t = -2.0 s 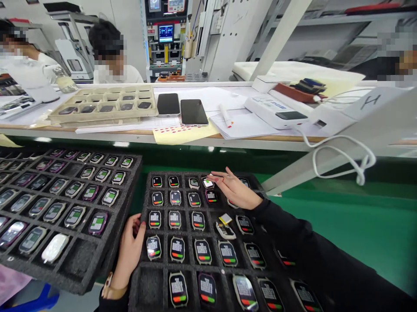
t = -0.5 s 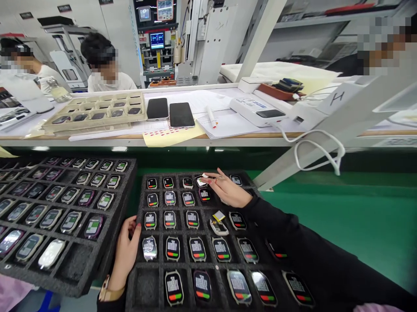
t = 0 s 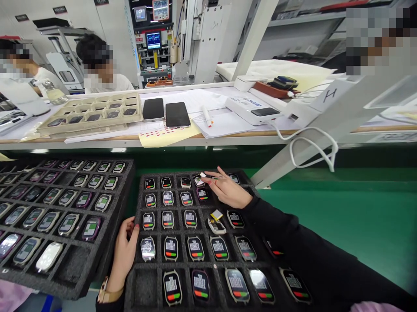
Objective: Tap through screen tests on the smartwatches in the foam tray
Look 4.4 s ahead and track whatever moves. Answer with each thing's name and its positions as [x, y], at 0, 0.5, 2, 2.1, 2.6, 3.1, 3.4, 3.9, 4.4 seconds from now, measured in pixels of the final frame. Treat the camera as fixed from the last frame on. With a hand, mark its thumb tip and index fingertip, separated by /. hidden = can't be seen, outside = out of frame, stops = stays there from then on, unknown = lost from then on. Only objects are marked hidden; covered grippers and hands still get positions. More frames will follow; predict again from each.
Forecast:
black foam tray of smartwatches: [207, 237] [206, 234] [202, 233] [202, 233] [203, 232] [197, 219] [196, 212] stops
silver smartwatch with yellow-tabbed battery: [217, 224] [217, 224] [217, 224] [217, 224] [217, 224] [217, 224] [217, 224] [207, 203] [203, 198]
left hand: [137, 225]/[135, 219] [138, 223]/[135, 218] [139, 223]/[134, 217] [139, 223]/[134, 217] [137, 229]/[133, 222] [135, 229]/[130, 219] [139, 227]/[135, 214] [144, 249]/[145, 237] [147, 250]/[149, 241]
right hand: [209, 183]/[199, 182] [225, 183]/[213, 181] [247, 181]/[233, 178] [248, 183]/[234, 182] [279, 206]/[261, 199] [311, 243]/[290, 236] [298, 235]/[283, 229] [209, 210]/[205, 209] [208, 190]/[203, 193]

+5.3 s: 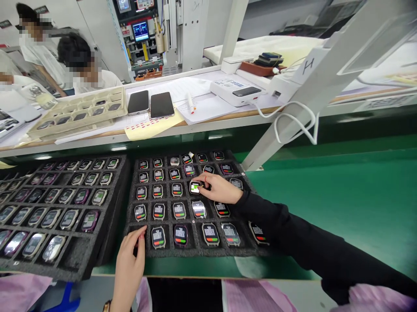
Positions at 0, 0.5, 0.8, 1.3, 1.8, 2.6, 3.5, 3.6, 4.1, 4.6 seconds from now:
left hand: [143, 236]/[145, 228] [141, 235]/[147, 229] [142, 232]/[150, 230] [149, 229]/[150, 223] [151, 224]/[151, 218] [159, 249]/[161, 241] [158, 252]/[162, 243] [158, 252]/[163, 243] [158, 253]/[164, 239] [157, 251]/[159, 240]
right hand: [198, 187]/[191, 182] [194, 185]/[189, 186] [203, 187]/[196, 182] [279, 208]/[263, 203] [304, 249]/[280, 229] [247, 256]/[226, 235] [223, 250]/[203, 234] [215, 250]/[195, 234] [200, 250]/[181, 236] [195, 251]/[177, 238]

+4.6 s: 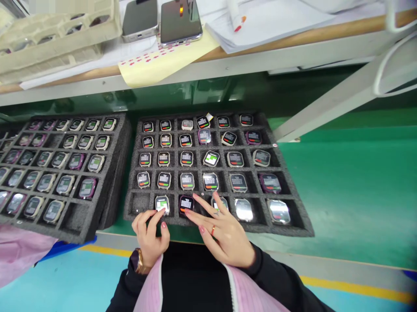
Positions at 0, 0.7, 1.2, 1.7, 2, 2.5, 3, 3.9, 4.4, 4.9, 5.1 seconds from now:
left hand: [160, 221]/[162, 211] [160, 221]/[162, 209] [161, 218]/[161, 207] [160, 217]/[161, 206] [160, 217]/[162, 207] [159, 218]/[162, 209] [148, 201]/[147, 190] [149, 195]/[137, 179] [150, 176]/[144, 164] [148, 175]/[140, 161] [157, 176]/[153, 163]
right hand: [203, 226]/[184, 213] [275, 236]/[261, 215] [312, 207]/[289, 186] [297, 198]/[278, 180] [268, 199]/[245, 192] [224, 200]/[206, 188] [194, 201]/[183, 188] [165, 183]/[162, 172] [173, 176]/[170, 169] [186, 177]/[184, 167] [191, 178]/[188, 171]

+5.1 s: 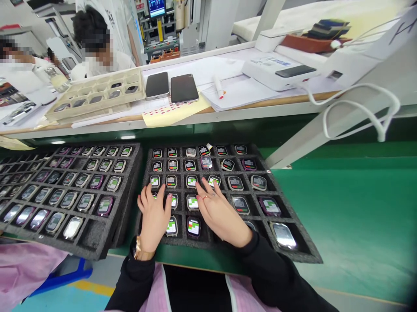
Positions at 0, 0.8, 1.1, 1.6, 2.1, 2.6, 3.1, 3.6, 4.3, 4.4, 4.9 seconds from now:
black foam tray of smartwatches: [204, 191] [204, 191] [204, 191] [204, 191] [204, 191] [204, 191] [203, 192] [211, 215] stops
left hand: [168, 197]/[164, 184] [200, 214]/[199, 194] [212, 230]/[224, 220] [217, 243]/[229, 239] [207, 249]/[220, 247] [160, 212]/[162, 202] [144, 202]/[140, 195] [138, 215]/[136, 206] [150, 205]/[146, 190] [151, 205]/[146, 191] [154, 208]/[147, 190]
right hand: [198, 199]/[195, 193] [233, 225]/[220, 207] [243, 226]/[229, 206] [262, 208]/[244, 198] [264, 194]/[252, 186] [281, 178]/[270, 165] [275, 182]/[277, 166] [286, 199]/[279, 179] [246, 198]/[234, 188] [243, 197]/[230, 188] [212, 197]/[200, 186]

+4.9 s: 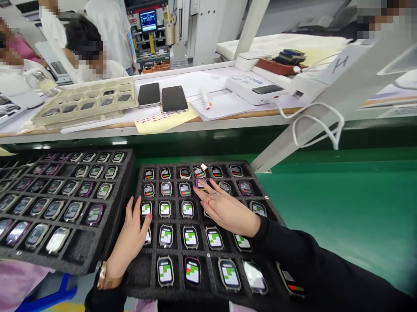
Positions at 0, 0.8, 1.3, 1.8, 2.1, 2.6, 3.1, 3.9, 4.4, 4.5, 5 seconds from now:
left hand: [147, 215]/[139, 197] [153, 207]/[144, 189] [150, 207]/[145, 191] [148, 206]/[144, 191] [148, 206]/[143, 191] [147, 206]/[143, 191] [146, 204]/[142, 191] stops
right hand: [202, 202]/[191, 192] [166, 204]/[160, 195] [162, 184]/[158, 179] [157, 188]/[153, 182] [188, 185]/[184, 184] [202, 181]/[194, 178] [213, 183]/[207, 183] [210, 183]/[199, 176] [193, 184]/[184, 177] [199, 184]/[190, 177] [206, 183]/[197, 178]

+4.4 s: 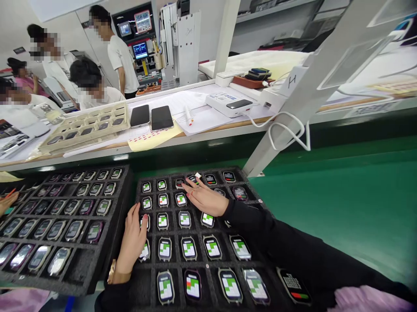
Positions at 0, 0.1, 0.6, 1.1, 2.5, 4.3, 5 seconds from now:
black foam tray of smartwatches: [199, 231] [199, 231] [199, 231] [199, 231] [198, 231] [197, 223] [191, 200]
left hand: [144, 216]/[140, 203] [144, 216]/[141, 203] [144, 215]/[140, 204] [144, 216]/[141, 203] [134, 237]/[128, 224] [127, 251]/[127, 244] [149, 232]/[151, 227]
right hand: [188, 194]/[180, 187] [193, 193]/[186, 187] [201, 192]/[193, 188] [224, 189]/[217, 189] [230, 203]/[219, 201] [278, 218]/[263, 204] [265, 234]/[264, 201]

